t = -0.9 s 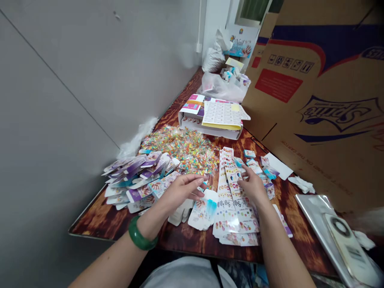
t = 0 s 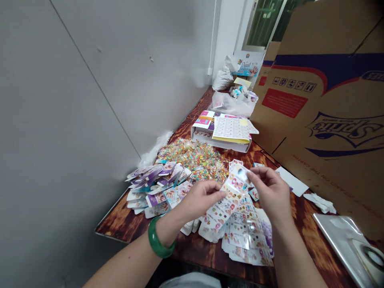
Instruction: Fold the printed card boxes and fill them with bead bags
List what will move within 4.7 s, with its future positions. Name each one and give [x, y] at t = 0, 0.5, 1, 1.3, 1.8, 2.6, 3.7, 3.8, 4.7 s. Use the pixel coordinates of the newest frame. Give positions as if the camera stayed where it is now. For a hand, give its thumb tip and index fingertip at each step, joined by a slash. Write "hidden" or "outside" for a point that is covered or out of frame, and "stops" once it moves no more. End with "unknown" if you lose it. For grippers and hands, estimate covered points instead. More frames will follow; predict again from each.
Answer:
nail sticker sheet: [225, 202] [219, 195] [223, 201] [237, 198] [245, 196] [232, 190] [230, 195] [229, 196] hidden
left hand: [229, 193]/[223, 201] [219, 194]/[218, 191] [222, 198]/[223, 196] [206, 175]/[207, 176] [205, 172]/[204, 172] [192, 199]/[202, 192] [210, 201]/[213, 196] [212, 200]/[215, 196] [215, 202]/[218, 204]
right hand: [249, 176]/[250, 175] [227, 190]/[225, 195] [221, 197]/[220, 198] [233, 196]/[233, 199] [240, 194]/[238, 195] [228, 189]/[229, 192] [225, 195]/[225, 195] [225, 196]/[227, 198] [220, 203]/[219, 199]

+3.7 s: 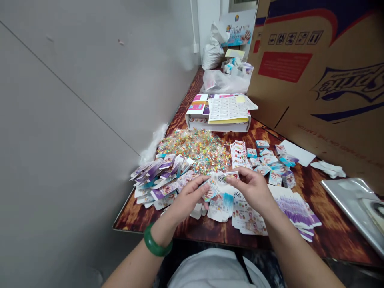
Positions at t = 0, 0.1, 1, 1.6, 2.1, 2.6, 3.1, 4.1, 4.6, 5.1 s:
nail sticker sheet: hidden hidden [240, 207] [240, 207] [240, 207] [240, 207] [240, 207] [246, 191] [242, 172] [231, 165]
left hand: [211, 185]/[215, 179] [213, 184]/[216, 179] [216, 186]/[221, 186] [219, 183]/[218, 183] [216, 173]/[219, 177] [219, 181]/[222, 177] [222, 181]/[224, 176] [214, 178]/[217, 180] [233, 163]/[228, 148] [224, 162]/[223, 169]
right hand: [225, 177]/[226, 177] [226, 178]/[229, 179] [223, 185]/[222, 182] [221, 184]/[222, 188] [221, 180]/[218, 178] [222, 177]/[221, 178] [225, 187]/[218, 178] [244, 173]/[248, 161] [247, 160]/[245, 150] [244, 137]/[245, 139]

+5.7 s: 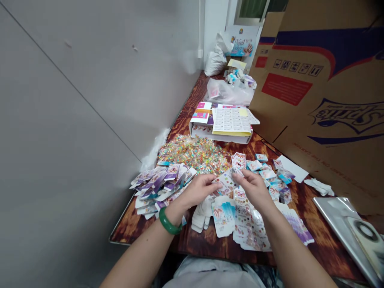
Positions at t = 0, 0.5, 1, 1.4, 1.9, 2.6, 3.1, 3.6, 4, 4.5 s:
nail sticker sheet: [228, 182] [221, 190] [247, 183] [248, 181] [218, 182] [240, 178] [223, 176] [218, 182] hidden hidden
small clear bead bag: hidden hidden hidden [204, 172] [215, 185] hidden hidden hidden hidden hidden
left hand: [224, 186]/[223, 186] [221, 182]/[223, 188] [204, 177]/[207, 177] [204, 174]/[205, 176] [215, 181]/[221, 177] [189, 200]/[197, 194] [210, 183]/[212, 185] [211, 172]/[211, 186] [208, 173]/[210, 185] [206, 171]/[208, 181]
right hand: [232, 174]/[233, 182] [220, 186]/[218, 190] [241, 182]/[243, 185] [243, 180]/[244, 180] [218, 184]/[214, 179] [238, 177]/[238, 174] [224, 175]/[222, 173] [218, 181]/[216, 183] [216, 186]/[216, 189] [215, 184]/[216, 184]

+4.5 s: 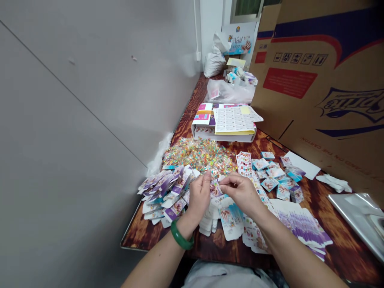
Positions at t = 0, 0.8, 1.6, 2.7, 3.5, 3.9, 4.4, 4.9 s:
small purple printed card box: [215, 189] [220, 186] [220, 185] [275, 169] hidden hidden hidden hidden
nail sticker sheet: [252, 222] [252, 222] [252, 222] [252, 222] [256, 193] [226, 183] [211, 181] [226, 182]
left hand: [209, 172]/[213, 183] [221, 182]/[222, 182] [222, 184]/[224, 179] [217, 176]/[221, 177] [229, 182]/[232, 183] [248, 193]/[244, 166] [223, 176]/[223, 182] [226, 187]/[225, 192]
right hand: [220, 186]/[220, 186] [225, 184]/[224, 186] [224, 179]/[225, 180] [271, 169]/[277, 167] [259, 180]/[258, 162] [253, 177]/[249, 175] [228, 181]/[229, 165] [233, 171]/[232, 179]

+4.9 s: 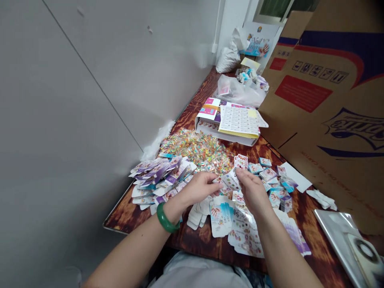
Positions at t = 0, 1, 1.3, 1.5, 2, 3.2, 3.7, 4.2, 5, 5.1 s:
nail sticker sheet: [232, 181] [254, 186] [246, 183] [231, 180] [238, 180] [223, 183] [228, 179] [222, 181] hidden hidden
small clear bead bag: hidden hidden [220, 173] [224, 185] hidden hidden hidden hidden hidden hidden
left hand: [225, 186]/[222, 190] [212, 168]/[213, 171] [219, 174]/[219, 174] [227, 182]/[224, 181] [191, 192]/[201, 187] [208, 176]/[209, 186] [205, 173]/[207, 187] [208, 175]/[209, 189] [204, 176]/[202, 189] [205, 177]/[203, 189]
right hand: [235, 171]/[232, 179] [249, 185]/[249, 183] [242, 181]/[239, 178] [229, 180]/[225, 176] [233, 177]/[233, 176] [220, 184]/[219, 179] [225, 178]/[229, 175] [216, 181]/[220, 178] [213, 186]/[210, 191] [214, 187]/[213, 192]

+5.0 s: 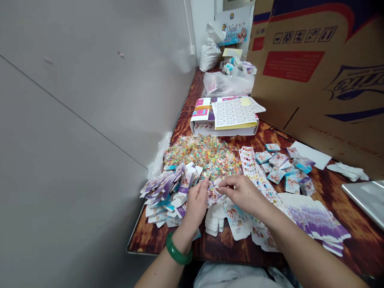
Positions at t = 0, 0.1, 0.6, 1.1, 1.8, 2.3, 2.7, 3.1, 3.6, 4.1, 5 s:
small purple printed card box: [214, 193] [214, 194] [213, 191] [219, 188] [220, 189] [218, 189] [222, 191] [281, 164] hidden hidden hidden
nail sticker sheet: [260, 224] [260, 224] [260, 224] [260, 224] [260, 224] [260, 224] [260, 224] [260, 224] [269, 207] [349, 262] hidden
left hand: [208, 180]/[210, 193] [209, 180]/[210, 193] [208, 178]/[211, 190] [217, 184]/[221, 183] [219, 180]/[221, 178] [220, 186]/[222, 180] [221, 183]/[221, 179] [222, 187]/[221, 184] [226, 194]/[225, 191] [244, 196]/[241, 184] [257, 211]/[249, 217]
right hand: [219, 188]/[217, 194] [221, 189]/[221, 194] [221, 186]/[217, 186] [228, 182]/[227, 188] [222, 182]/[221, 183] [223, 181]/[223, 187] [225, 189]/[222, 184] [284, 161]/[290, 157] [255, 183]/[259, 169] [277, 182]/[275, 162] [254, 219]/[247, 200]

